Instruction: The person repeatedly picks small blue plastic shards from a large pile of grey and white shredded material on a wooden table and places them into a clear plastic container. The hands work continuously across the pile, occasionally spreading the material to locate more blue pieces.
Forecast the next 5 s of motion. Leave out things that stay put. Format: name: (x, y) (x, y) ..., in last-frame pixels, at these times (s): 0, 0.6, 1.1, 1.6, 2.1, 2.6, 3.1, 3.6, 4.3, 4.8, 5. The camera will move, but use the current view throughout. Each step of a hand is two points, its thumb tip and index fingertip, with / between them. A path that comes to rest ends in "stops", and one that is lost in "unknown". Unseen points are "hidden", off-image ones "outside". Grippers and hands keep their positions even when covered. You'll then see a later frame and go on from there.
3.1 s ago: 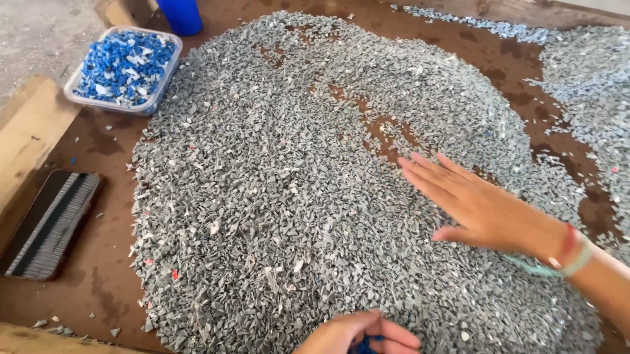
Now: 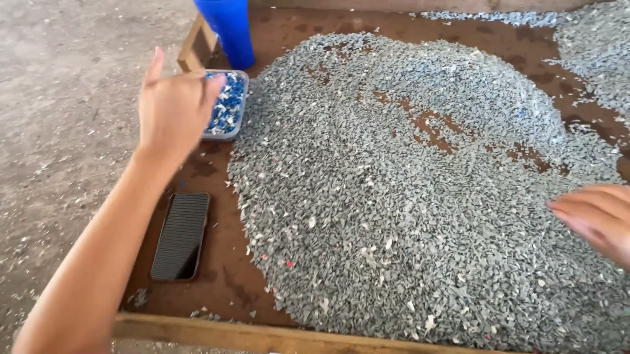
pile of grey shredded plastic: (413, 192) (394, 160) (378, 156) (378, 154) (379, 156) (381, 159) (378, 155) (382, 159) (380, 158) (378, 150) (378, 153)
left hand: (227, 80)/(216, 93) (338, 244)/(355, 217) (338, 243)/(352, 226) (332, 246)/(339, 234) (328, 251)/(335, 243) (331, 250)/(336, 238) (324, 245)/(329, 243) (325, 246)/(327, 246) (328, 260)/(334, 246) (329, 254)/(327, 246) (323, 257)/(328, 248)
right hand: (540, 219)/(530, 204) (335, 95)/(342, 67) (349, 104)/(349, 73) (301, 80)/(311, 58) (354, 87)/(348, 78) (328, 66)/(347, 47) (331, 96)/(339, 66) (326, 69)/(344, 48) (300, 46)/(323, 31) (327, 134)/(308, 116) (386, 113)/(364, 107)

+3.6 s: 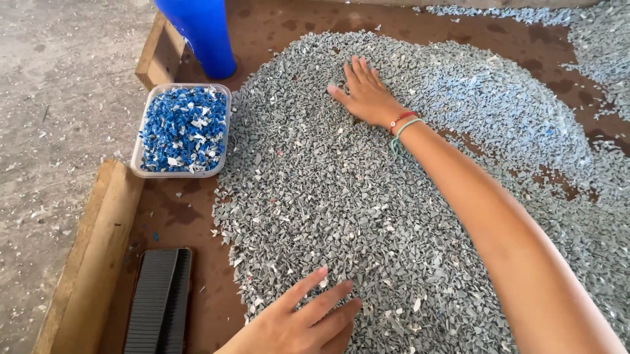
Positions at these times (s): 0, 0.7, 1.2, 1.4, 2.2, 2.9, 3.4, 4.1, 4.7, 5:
small blue plastic shard: hidden hidden hidden hidden hidden hidden (341, 79) (323, 198) (304, 322) (296, 315)
left hand: (349, 333)/(349, 325) (349, 339)/(354, 317) (350, 334)/(346, 317) (344, 337)/(346, 320) (342, 341)/(340, 326) (343, 346)/(351, 323) (346, 335)/(335, 337) (308, 288)/(341, 284) (297, 278)/(336, 282) (290, 278)/(328, 284)
right hand: (331, 87)/(349, 57) (297, 56)/(322, 34) (344, 183)/(314, 153) (407, 144)/(382, 138) (377, 118)/(384, 82) (330, 72)/(332, 74) (340, 78)/(343, 80) (324, 351)/(311, 336) (383, 143)/(377, 111) (372, 135)/(366, 95)

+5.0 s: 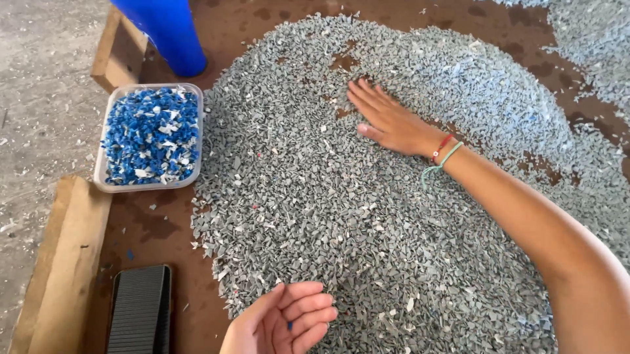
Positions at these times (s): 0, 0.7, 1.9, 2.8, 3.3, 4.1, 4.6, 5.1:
small blue plastic shard: (289, 325) (284, 321) (273, 319) (273, 315) (271, 313) (273, 321) stops
left hand: (281, 287)/(321, 290) (273, 284)/(315, 285) (262, 280)/(306, 280) (260, 277)/(304, 277) (258, 273)/(304, 274) (262, 282)/(306, 284) stops
right hand: (357, 133)/(348, 89) (361, 132)/(355, 88) (340, 105)/(348, 68) (330, 119)/(334, 78) (368, 211)/(354, 153) (313, 75)/(333, 47) (348, 101)/(347, 75) (367, 77)/(371, 77)

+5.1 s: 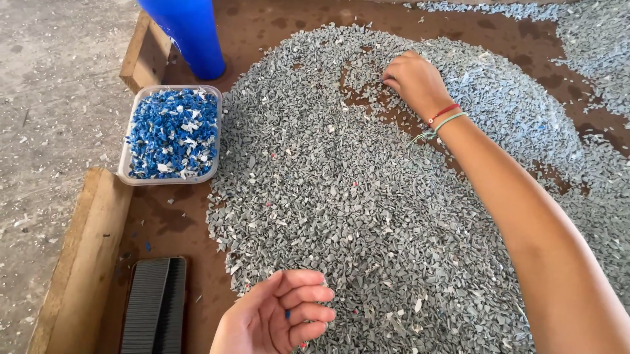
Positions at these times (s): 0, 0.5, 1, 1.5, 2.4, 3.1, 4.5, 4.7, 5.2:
pile of grey shredded plastic: (384, 187) (384, 187) (384, 187) (394, 195) (391, 197) (388, 190) stops
small blue plastic shard: (287, 314) (301, 319) (317, 338) (292, 322) (284, 319) (290, 324) (300, 325) (303, 327) outside
small blue plastic shard: hidden hidden hidden (289, 305) (280, 301) (287, 307) (297, 307) (303, 309) outside
left hand: (276, 275)/(321, 277) (297, 279)/(339, 285) (318, 297)/(344, 299) (280, 273)/(319, 293) (266, 273)/(309, 288) (277, 278)/(319, 297) (290, 279)/(333, 297) (293, 281)/(337, 297) (388, 329)/(428, 346)
right hand: (381, 84)/(384, 83) (387, 101)/(396, 118) (327, 337)/(325, 316) (407, 141)/(409, 100) (399, 137)/(398, 97) (448, 236)/(403, 186) (417, 123)/(419, 133) (451, 146)/(460, 168) outside

